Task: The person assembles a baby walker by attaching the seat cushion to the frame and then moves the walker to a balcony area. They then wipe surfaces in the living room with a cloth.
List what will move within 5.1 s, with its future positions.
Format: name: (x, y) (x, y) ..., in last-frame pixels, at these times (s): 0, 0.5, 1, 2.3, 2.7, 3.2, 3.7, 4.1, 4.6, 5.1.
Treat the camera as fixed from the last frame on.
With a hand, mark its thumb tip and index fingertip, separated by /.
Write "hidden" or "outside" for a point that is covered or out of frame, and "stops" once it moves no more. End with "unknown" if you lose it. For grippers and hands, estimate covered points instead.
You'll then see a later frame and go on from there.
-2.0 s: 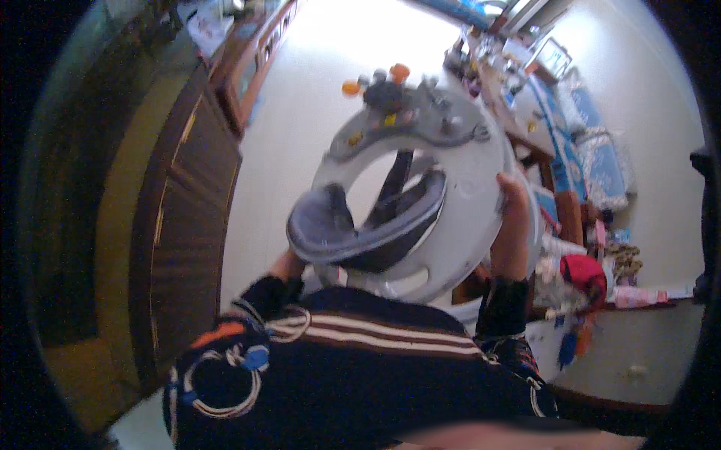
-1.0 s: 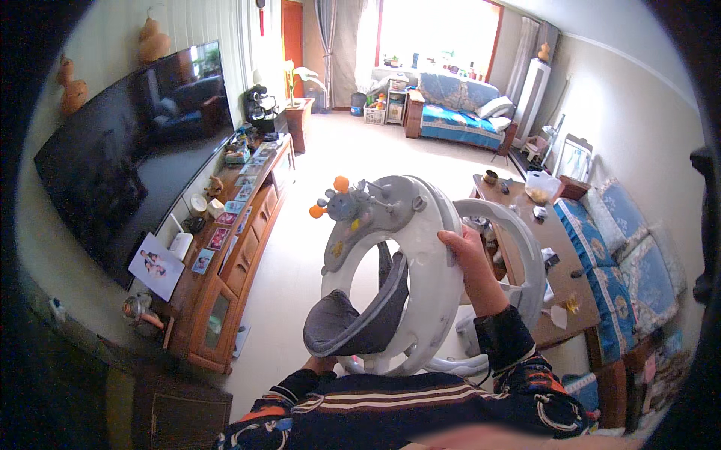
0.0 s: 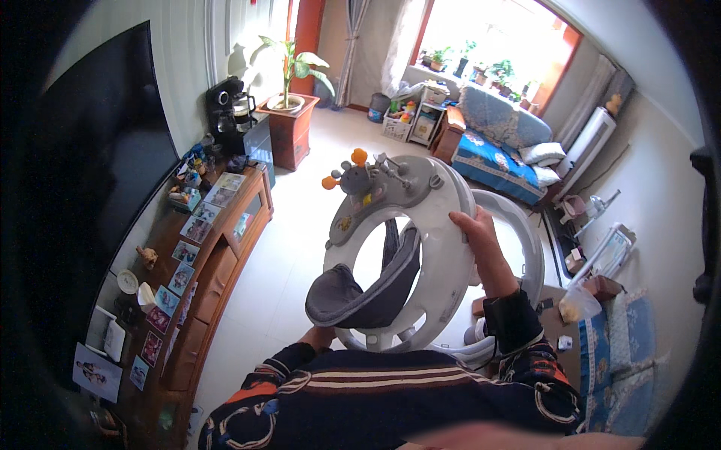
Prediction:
gray and white baby walker: (426, 256) (410, 140) (404, 98) (354, 62) (336, 63) (318, 63) (313, 61) (314, 60) (318, 69) (320, 63)
gray fabric seat cushion: (364, 292) (369, 166) (379, 113) (342, 72) (329, 73) (313, 69) (309, 66) (310, 64) (309, 72) (318, 65)
left hand: (345, 333)/(347, 325) (355, 214)/(357, 212) (366, 154)/(367, 154) (343, 98)/(343, 98) (331, 94)/(330, 96) (321, 74)/(320, 79) (320, 67)/(310, 65) (317, 66)/(308, 65) stops
right hand: (454, 215)/(447, 209) (422, 101)/(422, 102) (411, 68)/(411, 69) (351, 43)/(349, 45) (330, 46)/(330, 48) (312, 56)/(311, 59) (306, 58)/(306, 61) (307, 55)/(306, 58) (337, 66)/(337, 71) (331, 58)/(332, 61)

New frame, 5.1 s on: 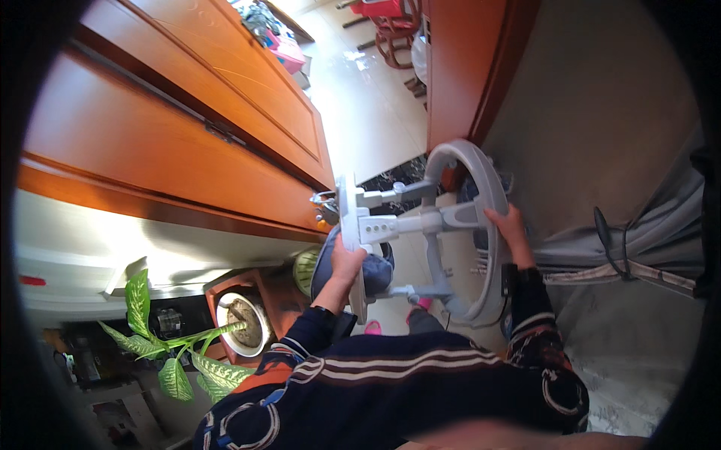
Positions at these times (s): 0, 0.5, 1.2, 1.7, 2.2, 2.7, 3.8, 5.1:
gray and white baby walker: (408, 231) (403, 202) (394, 184) (389, 158) (388, 140) (362, 98) (343, 24) outside
gray fabric seat cushion: (358, 270) (365, 249) (353, 226) (356, 197) (356, 179) (332, 131) (323, 45) outside
left hand: (361, 249)/(349, 233) (352, 230)/(342, 215) (355, 193)/(348, 192) (351, 167)/(351, 170) (341, 162)/(340, 161) (323, 118)/(323, 116) (314, 43)/(314, 44) outside
right hand: (488, 211)/(495, 205) (470, 157)/(481, 152) (457, 139)/(470, 142) (446, 116)/(459, 121) (429, 101)/(448, 104) (401, 61)/(420, 66) outside outside

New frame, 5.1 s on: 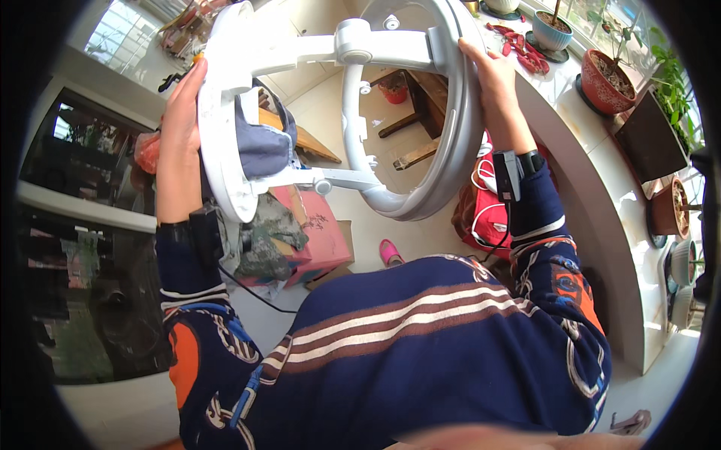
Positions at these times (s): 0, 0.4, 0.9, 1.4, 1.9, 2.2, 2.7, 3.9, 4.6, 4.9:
gray and white baby walker: (332, 96) (339, 79) (351, 65) (363, 72) (371, 73) (363, 81) (350, 84) (358, 67) (371, 67) (371, 59)
gray fabric seat cushion: (261, 141) (265, 74) (298, 29) (303, 28) (308, 54) (304, 69) (289, 76) (296, 64) (314, 58) (331, 62)
left hand: (201, 65)/(217, 60) (279, 16)/(280, 12) (338, 3)/(342, 1) (361, 28)/(357, 12) (383, 49)/(377, 20) (382, 64)/(374, 26) (359, 76)/(354, 44) (371, 63)/(374, 32) (394, 60)/(395, 32) (406, 64)/(402, 36)
right hand: (463, 42)/(463, 48) (447, 78)/(445, 84) (448, 95)/(444, 100) (450, 100)/(444, 106) (459, 114)/(448, 117) (456, 121)/(444, 123) (433, 138)/(421, 140) (446, 122)/(436, 126) (449, 124)/(444, 136) (453, 101)/(451, 112)

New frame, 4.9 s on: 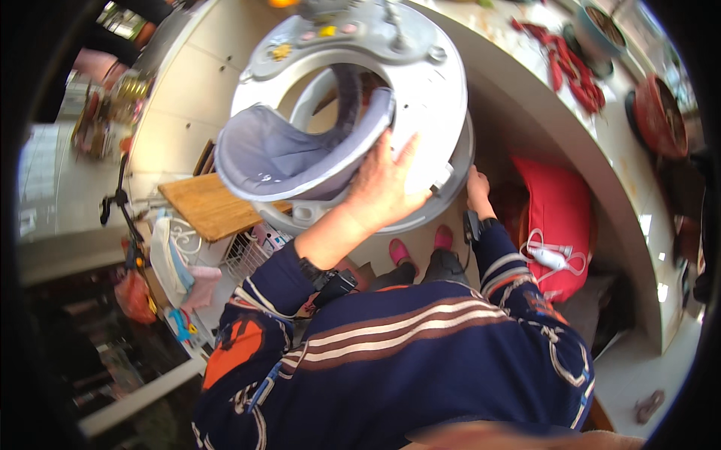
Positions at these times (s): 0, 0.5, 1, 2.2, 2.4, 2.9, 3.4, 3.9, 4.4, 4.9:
gray and white baby walker: (355, 118) (359, 103) stops
gray fabric seat cushion: (299, 157) (300, 151) (290, 156) (328, 149) (327, 156) (346, 165) (330, 132) (312, 125) (329, 94) (338, 89)
left hand: (424, 196)/(414, 134) (302, 176)/(288, 152) (250, 188)/(230, 169) (241, 124)/(233, 104) (241, 121)/(242, 103) (306, 102)/(314, 89) (274, 76)/(276, 76) (231, 87)/(238, 85) (248, 68)/(245, 69) (264, 62)/(265, 54)
right hand: (472, 164)/(468, 172) (422, 90)/(415, 58) (392, 157)/(377, 136) (437, 152)/(429, 137) (441, 168)/(427, 157) (452, 180)/(437, 141) (462, 168)/(439, 146) (331, 111)/(365, 117) (379, 36)/(383, 32) (387, 26)/(389, 22)

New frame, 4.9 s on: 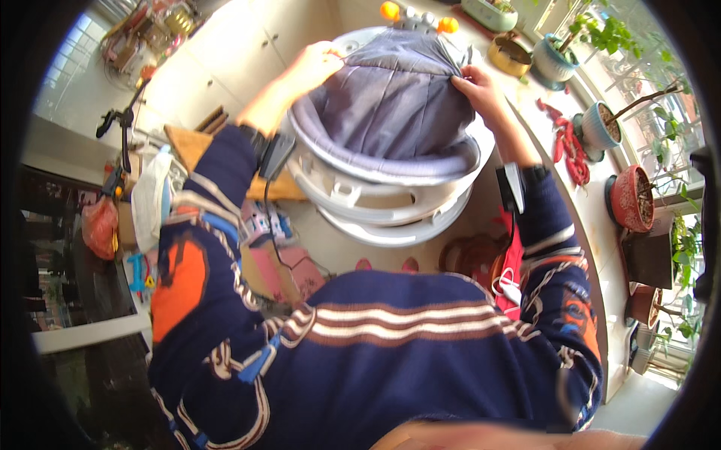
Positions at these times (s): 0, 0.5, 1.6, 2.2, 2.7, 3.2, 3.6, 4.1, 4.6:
gray fabric seat cushion: (389, 112) (372, 148) (351, 133) (383, 142) (376, 139) (374, 144) (376, 147) (371, 143) (369, 138)
left hand: (344, 62)/(347, 56) (260, 137)/(254, 125) (270, 201)/(265, 197) (263, 209)/(260, 204) (280, 196)/(276, 191) (290, 194)/(286, 188) (292, 185)/(285, 175) (370, 185)/(344, 148) (359, 175)/(351, 160)
right hand: (453, 80)/(453, 77) (462, 136)/(468, 129) (384, 161)/(398, 153) (458, 166)/(454, 131) (474, 128)/(477, 131) (462, 127)/(464, 131) (471, 146)/(472, 145) (442, 175)/(443, 163) (448, 178)/(462, 132)

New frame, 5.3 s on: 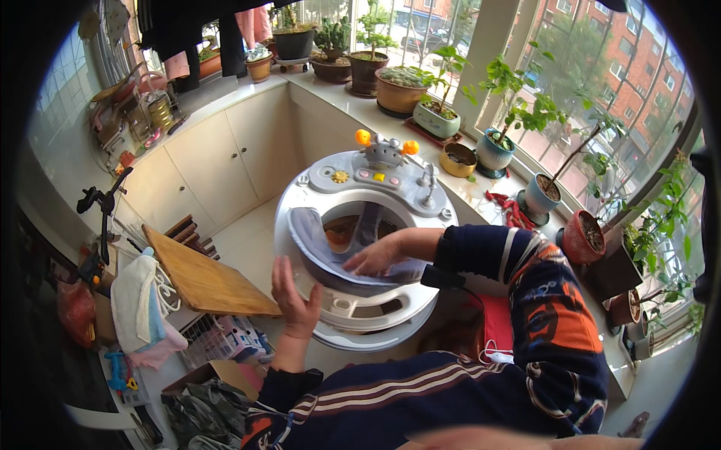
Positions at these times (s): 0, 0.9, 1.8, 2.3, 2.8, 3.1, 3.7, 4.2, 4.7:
left hand: (322, 284)/(285, 258) (331, 288)/(302, 262) (327, 292)/(305, 266) (323, 288)/(302, 264) (396, 346)/(376, 326) (536, 396)/(542, 363) (582, 420)/(600, 392) unknown
right hand: (353, 278)/(344, 270) (293, 214)/(301, 235) (322, 219)/(324, 223) (389, 248)/(389, 217) (569, 416)/(595, 398) outside unknown

